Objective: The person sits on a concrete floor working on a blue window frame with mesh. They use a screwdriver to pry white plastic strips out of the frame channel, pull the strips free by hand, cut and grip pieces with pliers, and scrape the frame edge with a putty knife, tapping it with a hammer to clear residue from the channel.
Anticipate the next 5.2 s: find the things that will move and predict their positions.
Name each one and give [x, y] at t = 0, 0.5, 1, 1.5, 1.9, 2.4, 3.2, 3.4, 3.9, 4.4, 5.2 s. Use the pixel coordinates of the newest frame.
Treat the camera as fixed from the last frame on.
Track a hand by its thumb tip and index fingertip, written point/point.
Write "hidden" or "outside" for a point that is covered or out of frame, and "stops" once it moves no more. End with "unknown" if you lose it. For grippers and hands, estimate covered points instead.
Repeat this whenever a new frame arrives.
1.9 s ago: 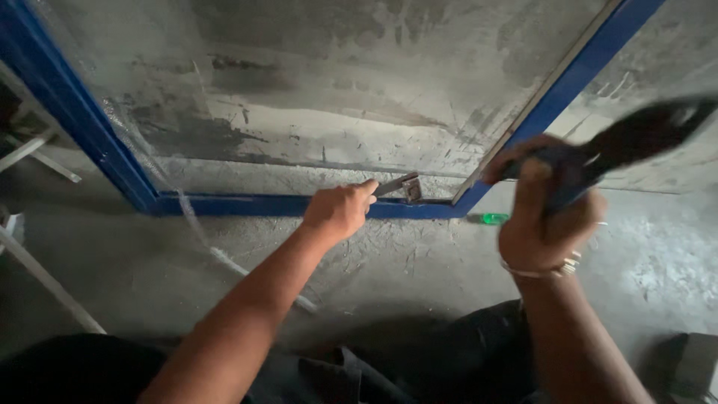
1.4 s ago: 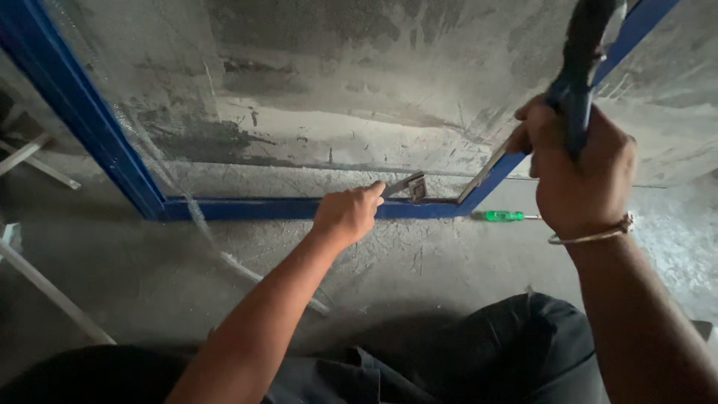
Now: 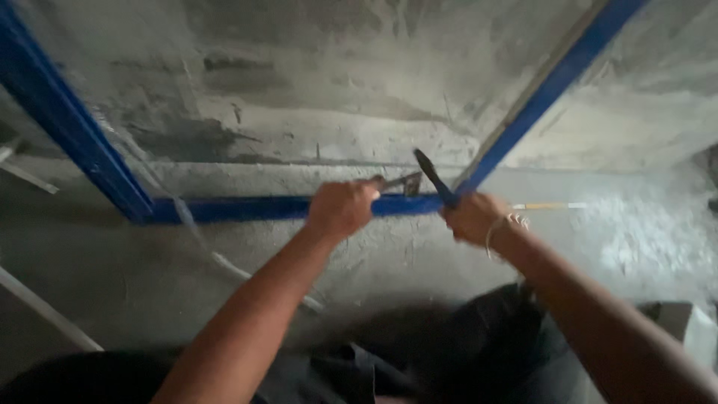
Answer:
blue-handled pliers: [440, 186] [580, 119] [459, 237] [440, 262] stops
green-handled screwdriver: [527, 206] [527, 206] [527, 206] [527, 206] [527, 206] [527, 206] [527, 206] [527, 206] [594, 192] [616, 135] [507, 133]
L-shaped metal try square: [397, 183] [397, 184] [323, 228] [233, 281] stops
left hand: [363, 195]/[376, 185] [368, 196]/[375, 185] [334, 209]/[333, 198] [313, 228]/[310, 185] [317, 219]/[312, 205] [308, 213]/[316, 198] [331, 217]/[316, 196] stops
right hand: [437, 205]/[451, 218] [480, 128]/[471, 132] [460, 241]/[468, 243] [464, 200]/[495, 172] [451, 177]/[461, 165] [451, 176]/[460, 162] [427, 205]/[445, 191] [427, 208]/[446, 193] [485, 228]/[482, 207] [628, 116]/[631, 109] [538, 109]/[540, 91]

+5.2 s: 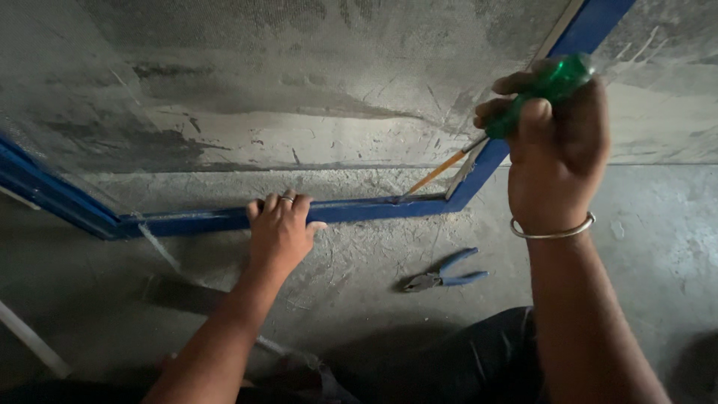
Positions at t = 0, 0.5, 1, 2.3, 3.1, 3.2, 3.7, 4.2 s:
blue-handled pliers: [442, 276] [442, 276] [442, 276] hidden hidden [578, 29] outside [501, 209]
green-handled screwdriver: [488, 137] [468, 121] [443, 97] [511, 84] [483, 71] [489, 74] [510, 84] [528, 88]
left hand: [321, 226]/[305, 201] [364, 209]/[347, 172] [505, 53]/[457, 34] [543, 90]/[509, 81] [504, 84]/[474, 75] [508, 79]/[476, 69] [528, 90]/[499, 80] [578, 103]/[541, 61]
right hand: [535, 101]/[541, 75] [502, 69]/[498, 33] [457, 108]/[456, 92] [674, 98]/[676, 89] [667, 5]/[677, 8] [648, 16]/[652, 17] [661, 24]/[670, 34] [479, 219]/[495, 229]

